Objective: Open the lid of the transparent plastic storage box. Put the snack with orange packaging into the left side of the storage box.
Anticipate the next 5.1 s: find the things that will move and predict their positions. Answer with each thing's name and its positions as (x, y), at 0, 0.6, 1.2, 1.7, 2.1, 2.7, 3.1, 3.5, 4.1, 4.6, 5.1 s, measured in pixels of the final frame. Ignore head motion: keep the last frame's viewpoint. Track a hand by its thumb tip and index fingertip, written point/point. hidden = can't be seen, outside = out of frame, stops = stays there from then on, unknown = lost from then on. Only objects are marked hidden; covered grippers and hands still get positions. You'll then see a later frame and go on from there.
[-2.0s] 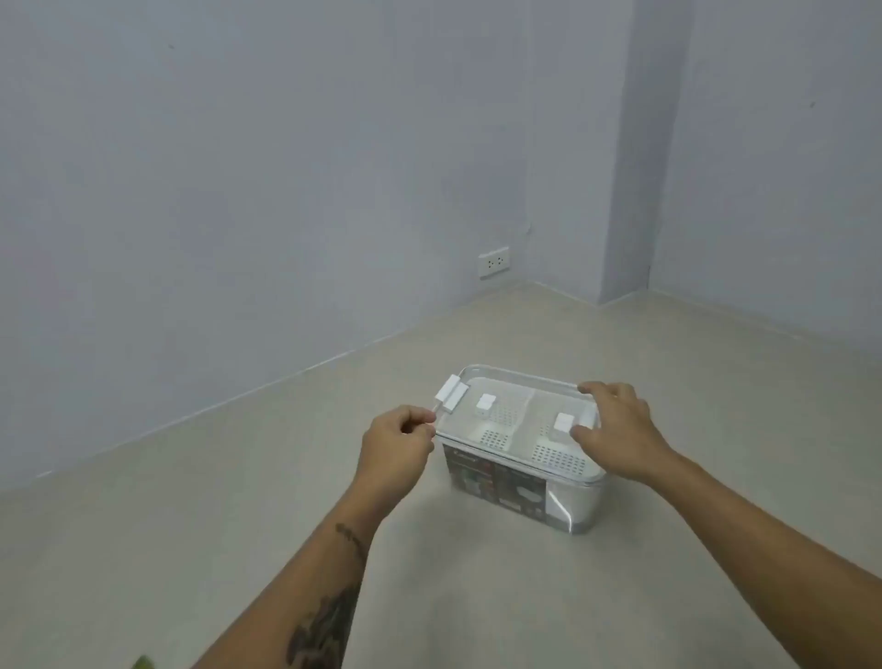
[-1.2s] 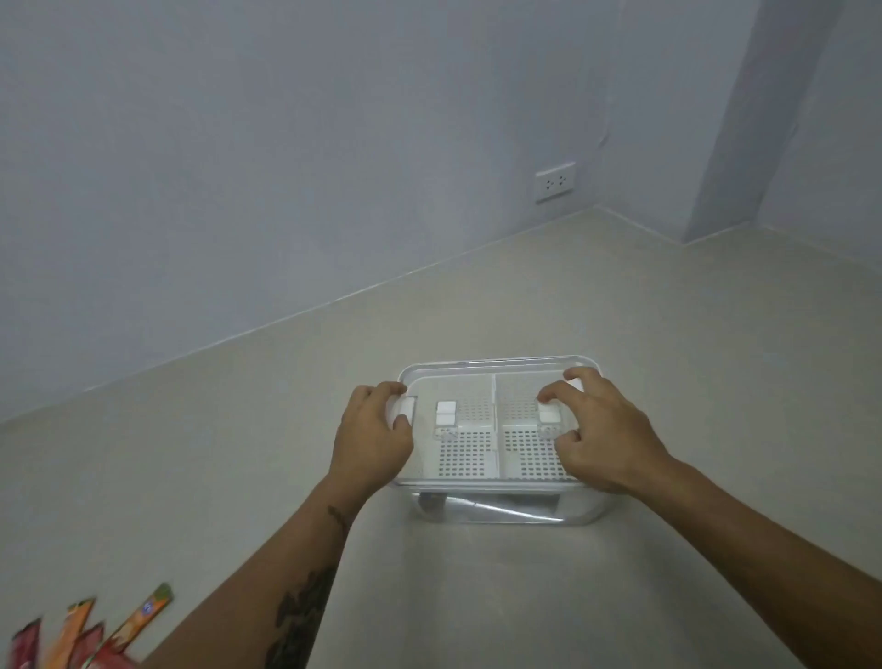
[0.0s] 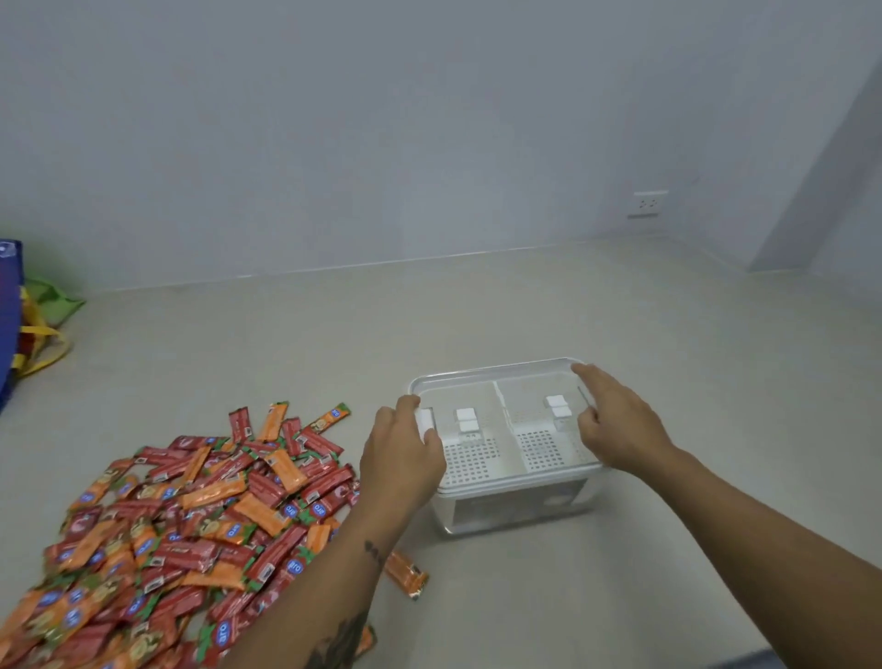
transparent storage box with white basket: (507, 462) (517, 446) stops
transparent lid with white latches: (507, 421) (584, 343) (725, 440) (711, 468) (675, 456) stops
bunch of orange snack packets: hidden hidden hidden hidden hidden hidden hidden (355, 544) (326, 556) (332, 531) (326, 534)
left hand: (429, 425)/(416, 394) (501, 337)/(487, 298) (675, 416)/(675, 396) (666, 452)/(655, 429) (633, 351)/(635, 341) (268, 452)/(285, 438) (288, 531)/(296, 517) (319, 545)/(316, 502) (240, 496)/(258, 491) (242, 545)/(277, 498) (231, 536)/(243, 510)
right hand: (588, 412)/(573, 366) (693, 345)/(686, 289) (829, 461)/(813, 423) (795, 473)/(784, 441) (690, 380)/(672, 357) (359, 426)/(348, 405) (337, 539)/(343, 514) (372, 561)/(361, 515) (312, 578)/(322, 532) (319, 553)/(332, 521) (311, 542)/(332, 520)

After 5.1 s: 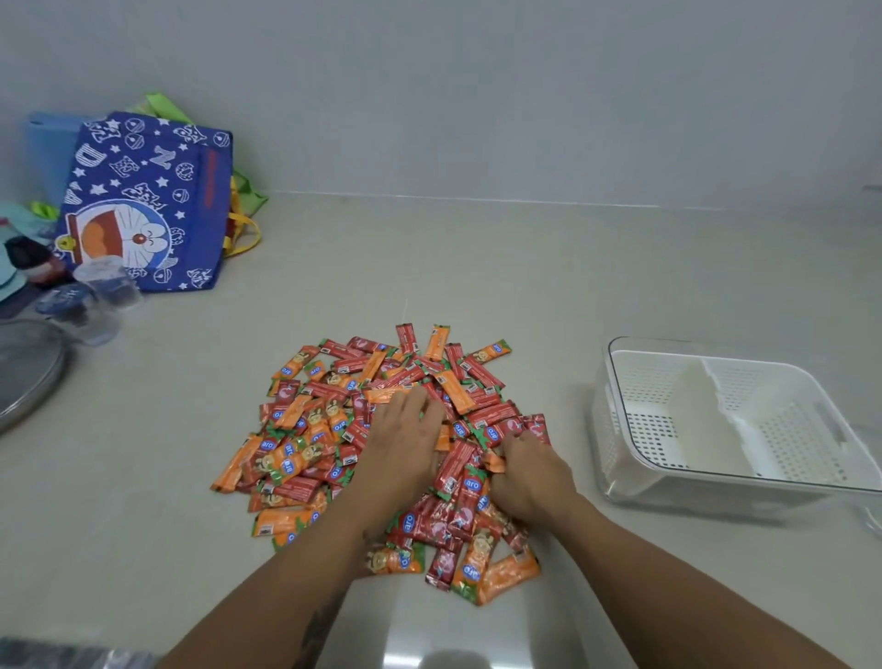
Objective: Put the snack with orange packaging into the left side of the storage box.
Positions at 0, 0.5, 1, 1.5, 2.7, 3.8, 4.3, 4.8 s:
bunch of orange snack packets: (495, 462) (503, 487) (492, 490) (519, 472) (530, 519) (541, 447) (652, 403) (657, 434)
bunch of orange snack packets: (441, 437) (440, 482) (424, 484) (419, 481) (498, 563) (455, 428) (580, 402) (578, 407)
left hand: (424, 441)/(436, 422) (422, 482)/(451, 451) (398, 486)/(430, 450) (393, 487)/(412, 464) (505, 586)/(498, 566) (464, 450)/(472, 433) (584, 418)/(599, 404) (590, 426)/(603, 416)
right hand: (482, 466)/(498, 451) (505, 503)/(501, 477) (484, 499)/(496, 494) (543, 487)/(531, 489) (559, 539)/(565, 529) (563, 482)/(563, 473) (694, 439)/(685, 424) (675, 419)/(662, 403)

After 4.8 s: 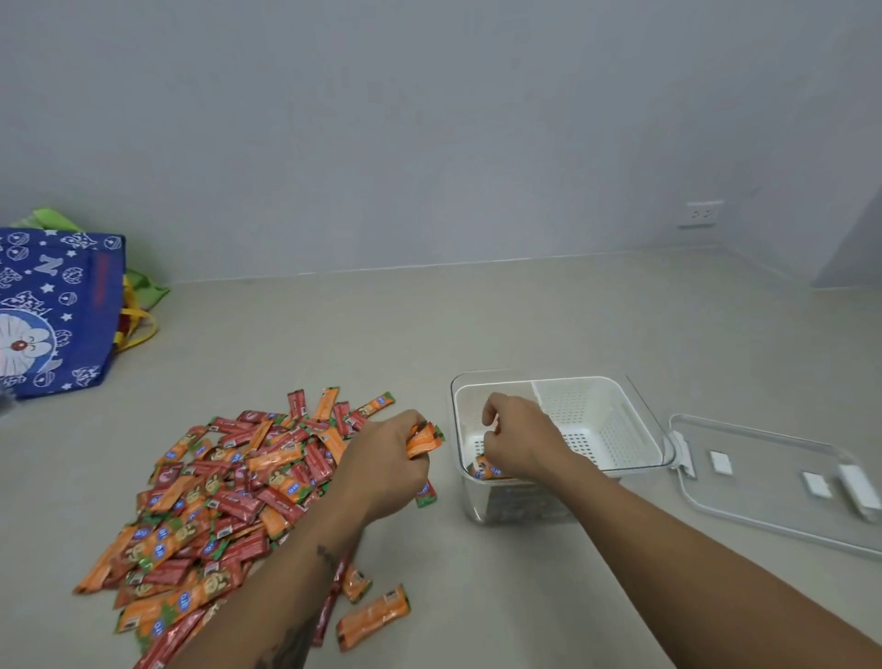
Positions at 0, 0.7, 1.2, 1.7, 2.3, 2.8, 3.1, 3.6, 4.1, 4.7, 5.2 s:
bunch of orange snack packets: (425, 440) (466, 399) (491, 444) stops
bunch of orange snack packets: hidden hidden hidden hidden (358, 581) (346, 564) (333, 524) (251, 550) (280, 581) (227, 543) (199, 639)
bunch of orange snack packets: hidden hidden hidden hidden (259, 630) (190, 595) (199, 596) (186, 617) (219, 621) (130, 592) (145, 631)
left hand: (415, 453)/(427, 443) (468, 409)/(478, 393) (473, 402)/(483, 392) (308, 542)/(321, 535) (248, 631)/(263, 601) (175, 610)/(191, 590) (198, 609)/(202, 566) (164, 625)/(181, 593) (212, 633)/(223, 598) (133, 608)/(133, 594) (155, 642)/(164, 602)
right hand: (497, 435)/(486, 424) (513, 503)/(500, 471) (507, 502)/(496, 468) (375, 575)/(357, 564) (371, 586)/(369, 577) (340, 574)/(355, 582) (352, 524)/(342, 528) (247, 570)/(255, 557) (293, 583)/(270, 549) (230, 560)/(223, 554) (205, 642)/(186, 618)

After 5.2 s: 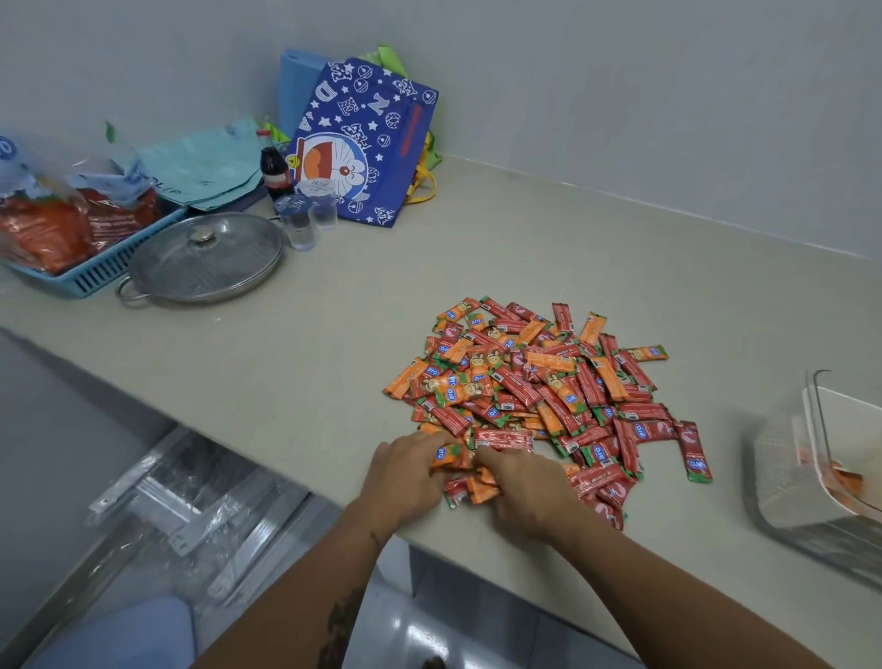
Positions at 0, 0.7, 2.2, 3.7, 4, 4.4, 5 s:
bunch of orange snack packets: (484, 484) (558, 417) outside (840, 478) stops
bunch of orange snack packets: (451, 455) (454, 464) (773, 439) (836, 456) stops
left hand: (450, 467)/(456, 439) (433, 477)/(447, 454) (792, 454)/(777, 437) (844, 418)/(856, 406) (636, 406)/(646, 404) (472, 423)/(480, 426) (446, 447)/(447, 436)
right hand: (488, 490)/(475, 462) (554, 428)/(558, 435) outside outside (754, 432)/(738, 416) (571, 456)/(560, 438) (532, 415)/(553, 392)

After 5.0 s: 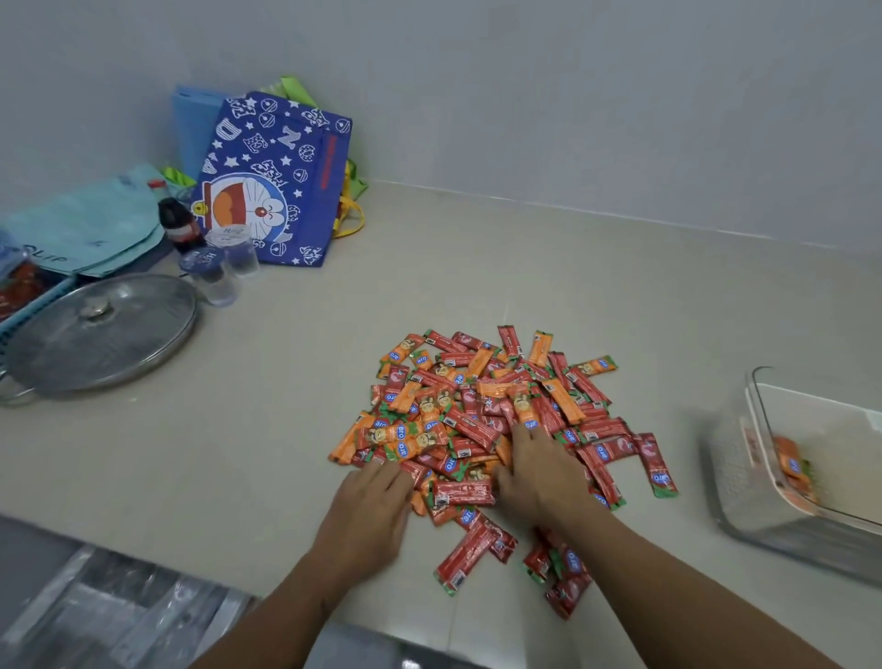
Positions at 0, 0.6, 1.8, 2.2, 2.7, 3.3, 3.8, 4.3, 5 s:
bunch of orange snack packets: (503, 451) (514, 454) (501, 474) (505, 447) (481, 443) (784, 410) (786, 458) stops
bunch of orange snack packets: hidden (432, 492) (408, 460) (391, 455) (403, 456) (610, 402) (749, 392) (794, 430) (788, 432)
left hand: (406, 513)/(405, 500) (426, 493)/(447, 465) (406, 464)/(411, 443) (391, 460)/(390, 442) (407, 462)/(405, 448) (640, 413)/(637, 404) (783, 408)/(792, 399) (831, 441)/(830, 410) (497, 395)/(510, 394)
right hand: (492, 459)/(511, 428) (533, 480)/(526, 455) (504, 484)/(518, 491) (506, 471)/(501, 475) (499, 463)/(490, 465) (859, 459)/(831, 441) (850, 546)/(825, 513) (844, 527)/(831, 506) (588, 414)/(571, 407)

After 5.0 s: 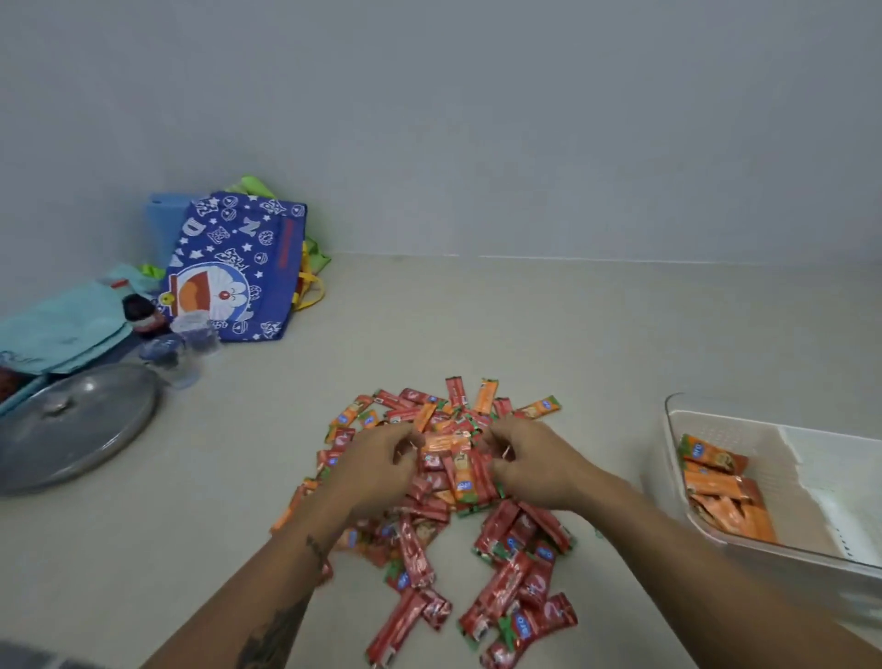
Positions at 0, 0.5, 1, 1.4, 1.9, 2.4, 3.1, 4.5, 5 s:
bunch of orange snack packets: hidden (435, 441) (430, 435) (433, 443) (437, 421) (378, 451) (371, 454) (647, 378) (718, 479)
bunch of orange snack packets: hidden hidden hidden (343, 442) (378, 469) (320, 443) (317, 444) (434, 407) (634, 436)
left hand: (413, 449)/(426, 447) (348, 544)/(353, 515) (343, 508)/(334, 517) (339, 453)/(359, 427) (363, 466)/(373, 448) (309, 444)/(323, 416) (316, 457)/(316, 451) (420, 411)/(413, 412) (638, 444)/(610, 442)
right hand: (498, 459)/(481, 454) (433, 489)/(447, 460) (444, 447)/(439, 451) (431, 457)/(431, 433) (440, 431)/(431, 433) (371, 467)/(372, 466) (370, 462)/(365, 454) (634, 394)/(620, 387) (721, 504)/(708, 478)

